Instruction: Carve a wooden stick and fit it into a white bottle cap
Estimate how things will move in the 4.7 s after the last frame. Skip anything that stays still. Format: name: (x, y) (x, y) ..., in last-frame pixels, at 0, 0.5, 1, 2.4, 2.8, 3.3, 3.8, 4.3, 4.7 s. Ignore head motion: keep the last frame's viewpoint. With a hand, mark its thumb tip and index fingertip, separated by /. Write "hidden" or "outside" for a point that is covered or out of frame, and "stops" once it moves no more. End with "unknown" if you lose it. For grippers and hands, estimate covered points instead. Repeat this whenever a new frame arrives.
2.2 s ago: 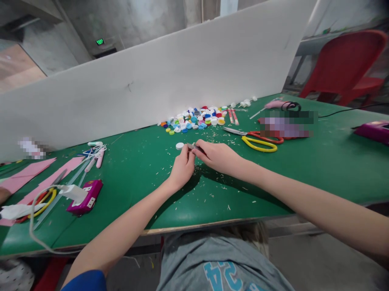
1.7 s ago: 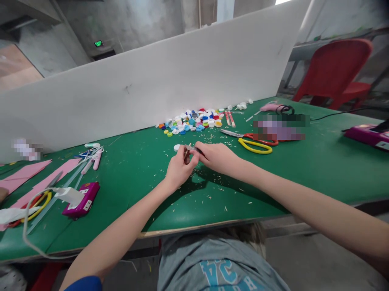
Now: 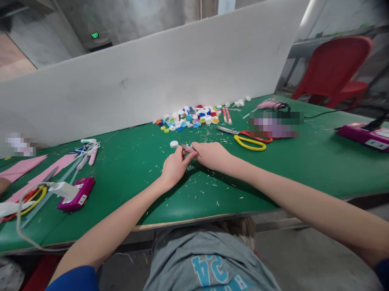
red utility knife: (194, 150) (194, 150) (193, 150) (194, 148) (195, 149) (203, 142) (194, 146) stops
left hand: (194, 151)/(186, 157) (196, 151)/(187, 156) (196, 152)/(188, 155) (195, 151)/(186, 157) (195, 151)/(185, 159) (189, 148)/(180, 157) (185, 144)/(184, 156) (192, 150)/(186, 154) (196, 154)/(185, 154)
right hand: (191, 151)/(196, 152) (193, 152)/(196, 152) (194, 152)/(196, 155) (192, 151)/(197, 151) (196, 152)/(199, 151) (198, 143)/(199, 142) (188, 147)/(196, 151) stops

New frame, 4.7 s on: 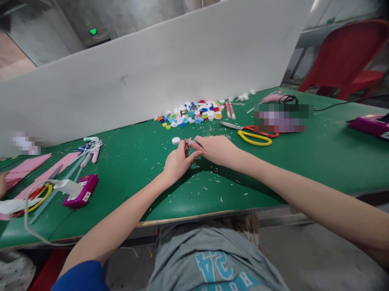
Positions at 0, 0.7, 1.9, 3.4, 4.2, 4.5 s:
thin wooden stick: (187, 146) (188, 145) (188, 143) (186, 148) (184, 140) (182, 138)
left hand: (199, 150)/(188, 151) (197, 152)/(188, 155) (188, 144)/(189, 151) (200, 147)/(191, 152) (183, 142)/(184, 150) (181, 138)/(183, 148)
right hand: (191, 145)/(199, 147) (198, 144)/(206, 145) (190, 145)/(198, 146) (196, 152)/(196, 152) (189, 151)/(193, 148) (187, 149)/(195, 147)

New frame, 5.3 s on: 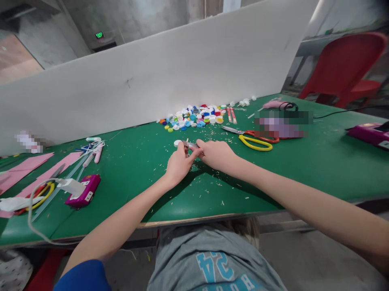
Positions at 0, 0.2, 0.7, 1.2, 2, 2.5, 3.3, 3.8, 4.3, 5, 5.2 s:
red utility knife: (197, 146) (199, 145) (201, 142) (200, 146) (199, 147) (200, 146) (207, 138) (199, 145) stops
left hand: (200, 147)/(189, 152) (200, 149)/(188, 153) (186, 144)/(187, 150) (187, 145)/(189, 149) (192, 146)/(189, 151) (200, 148)/(187, 152) (191, 144)/(186, 151) (185, 143)/(187, 148) (187, 146)/(188, 150) (200, 151)/(187, 152) (200, 151)/(187, 156)
right hand: (193, 150)/(199, 149) (196, 146)/(204, 147) (194, 143)/(201, 146) (193, 147)/(200, 149) (193, 148)/(200, 152) (194, 147)/(200, 149) (204, 141)/(209, 140) (193, 147)/(200, 149) (192, 147)/(200, 150) (198, 150)/(202, 150) (197, 147)/(204, 149)

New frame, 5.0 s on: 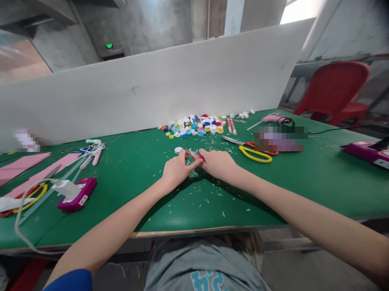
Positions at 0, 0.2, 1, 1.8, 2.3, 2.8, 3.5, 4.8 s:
left hand: (201, 159)/(188, 160) (201, 159)/(188, 163) (189, 154)/(189, 159) (199, 159)/(192, 162) (199, 159)/(192, 163) (198, 157)/(194, 163) (195, 158)/(191, 163) (195, 155)/(182, 164)

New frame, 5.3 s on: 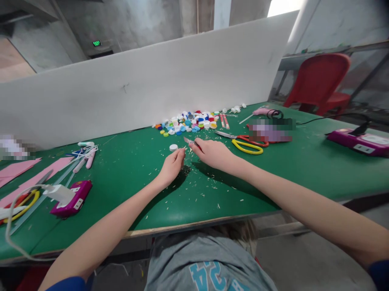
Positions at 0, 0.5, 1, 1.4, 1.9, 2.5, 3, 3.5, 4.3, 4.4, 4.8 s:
red utility knife: (196, 145) (194, 143) (194, 146) (192, 150) (190, 153) (192, 153) stops
thin wooden stick: (184, 149) (182, 148) (180, 147) (180, 151) (180, 156) (182, 156) stops
left hand: (184, 148)/(181, 160) (181, 147)/(182, 158) (180, 149)/(180, 158) (182, 153)/(179, 157) (192, 155)/(186, 158) (197, 160)/(189, 160) stops
right hand: (191, 145)/(196, 148) (189, 145)/(193, 146) (189, 148)/(194, 151) (186, 152)/(194, 156) (187, 157)/(192, 157) (187, 156)/(195, 157) (188, 156)/(196, 155) (187, 156)/(195, 158) (192, 157)/(197, 156) (192, 157)/(197, 156) (195, 157)/(196, 155)

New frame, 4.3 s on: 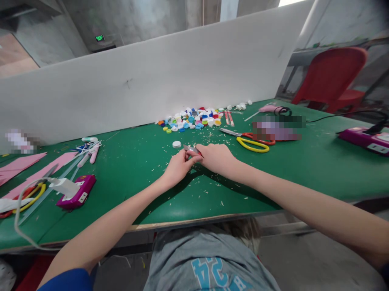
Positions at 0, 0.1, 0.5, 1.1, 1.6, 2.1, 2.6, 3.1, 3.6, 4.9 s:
red utility knife: (198, 150) (197, 150) (198, 151) (197, 149) (196, 150) (197, 151) (206, 139) (195, 147) (194, 150) (196, 152)
left hand: (200, 156)/(195, 158) (200, 156)/(194, 159) (200, 156)/(193, 160) (200, 154)/(192, 160) (199, 154)/(190, 160) (198, 154)/(189, 162) (190, 151)/(186, 160) (186, 150)/(186, 154) (186, 151)/(186, 154) (199, 156)/(188, 162)
right hand: (196, 154)/(201, 153) (196, 154)/(200, 153) (199, 154)/(200, 152) (198, 154)/(200, 153) (197, 153)/(199, 153) (197, 152)/(203, 154) (198, 136)/(207, 145) (189, 149)/(194, 151) (188, 151)/(196, 156) (193, 153)/(199, 154)

